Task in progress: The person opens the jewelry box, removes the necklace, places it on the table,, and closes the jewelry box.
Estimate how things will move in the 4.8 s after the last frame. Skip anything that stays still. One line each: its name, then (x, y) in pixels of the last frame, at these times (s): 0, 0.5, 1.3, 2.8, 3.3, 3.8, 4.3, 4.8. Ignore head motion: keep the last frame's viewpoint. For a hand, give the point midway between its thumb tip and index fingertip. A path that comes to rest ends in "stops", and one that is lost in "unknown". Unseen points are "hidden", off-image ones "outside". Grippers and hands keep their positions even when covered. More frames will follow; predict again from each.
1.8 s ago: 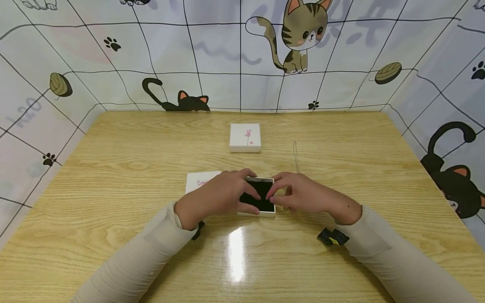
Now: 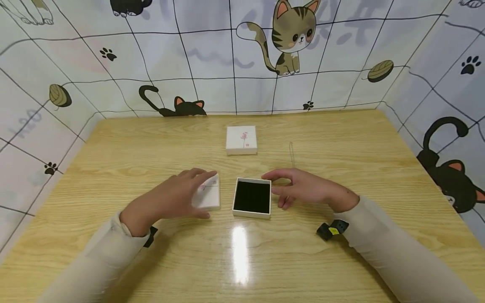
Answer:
white box lid with pink flower print: (204, 192) (205, 193) (239, 192) (213, 190) (216, 189) (224, 176) (250, 189) (256, 193)
left hand: (216, 194) (217, 194) (249, 193) (225, 186) (223, 190) (230, 174) (257, 190) (265, 195)
right hand: (271, 185) (271, 185) (271, 184) (270, 185) (271, 184) (271, 183) (275, 175) (274, 174)

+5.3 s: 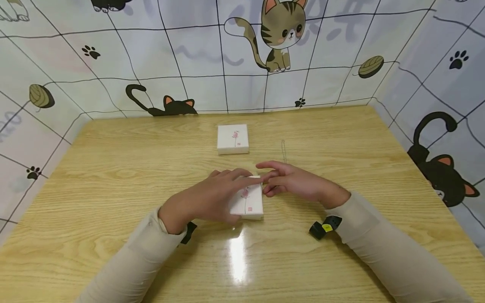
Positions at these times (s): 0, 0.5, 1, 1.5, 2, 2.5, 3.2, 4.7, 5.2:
white box lid with pink flower print: (246, 198) (246, 199) (246, 201) (247, 203) (247, 203) (247, 203) (246, 193) (246, 186) (250, 174)
white box lid with pink flower print: (233, 139) (233, 139) (233, 139) (233, 139) (233, 139) (233, 139) (233, 139) (230, 140) (211, 150)
left hand: (254, 199) (255, 200) (256, 202) (255, 206) (255, 206) (252, 206) (246, 196) (233, 143) (214, 153)
right hand: (265, 174) (266, 174) (266, 175) (265, 174) (264, 178) (264, 179) (264, 178) (255, 194) (259, 181)

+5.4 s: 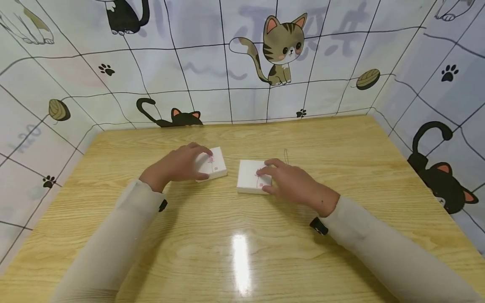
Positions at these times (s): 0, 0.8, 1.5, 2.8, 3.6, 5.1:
white box lid with pink flower print: (254, 176) (254, 167) (250, 163) stops
white box lid with pink flower print: (211, 163) (212, 198) (239, 221) (256, 218) (255, 205) (257, 213)
left hand: (213, 167) (214, 204) (242, 229) (262, 223) (260, 208) (267, 216)
right hand: (263, 183) (262, 172) (258, 168) (272, 199) (272, 197) (265, 214)

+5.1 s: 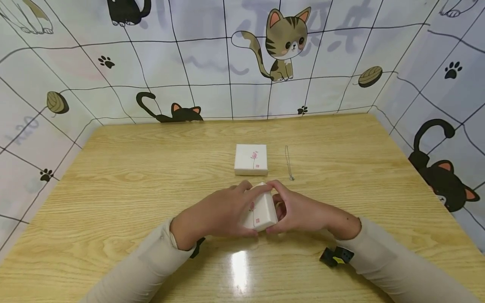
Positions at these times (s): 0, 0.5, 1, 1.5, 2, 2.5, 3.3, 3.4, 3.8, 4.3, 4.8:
white box lid with pink flower print: (258, 209) (259, 209) (258, 209) (260, 208) (260, 207) (249, 202) (217, 190) (216, 191) stops
left hand: (268, 212) (267, 212) (267, 209) (266, 208) (267, 208) (259, 201) (228, 190) (227, 192) (227, 196) (228, 195) (248, 192)

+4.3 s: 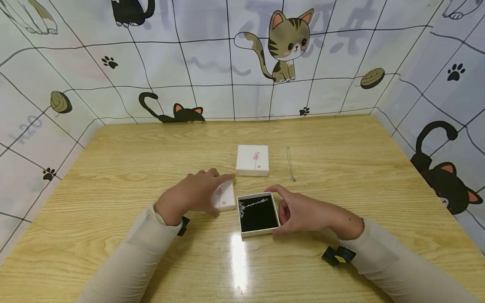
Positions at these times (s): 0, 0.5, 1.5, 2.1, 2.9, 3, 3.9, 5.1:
silver flower necklace: (251, 205) (253, 204) (261, 205) stops
left hand: (229, 196) (250, 193) (258, 216) (259, 218) stops

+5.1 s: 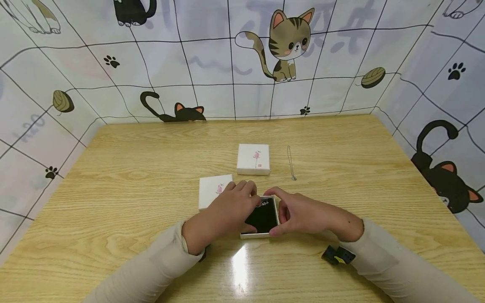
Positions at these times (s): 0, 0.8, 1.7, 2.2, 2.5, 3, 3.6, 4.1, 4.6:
black foam insert: (261, 216) (262, 216) (262, 215) (261, 213) (261, 213) (262, 215) (262, 215) (262, 211) (260, 203)
silver flower necklace: (264, 204) (264, 204) (268, 208) (265, 218) (266, 218) (269, 220) (272, 220) (269, 218) (268, 209)
left hand: (260, 220) (260, 218) (265, 211) (270, 203) (269, 205) (270, 210) (269, 212) (269, 207) (268, 199)
right hand: (268, 215) (268, 215) (268, 214) (268, 213) (269, 212) (269, 212) (269, 211) (268, 211) (272, 202)

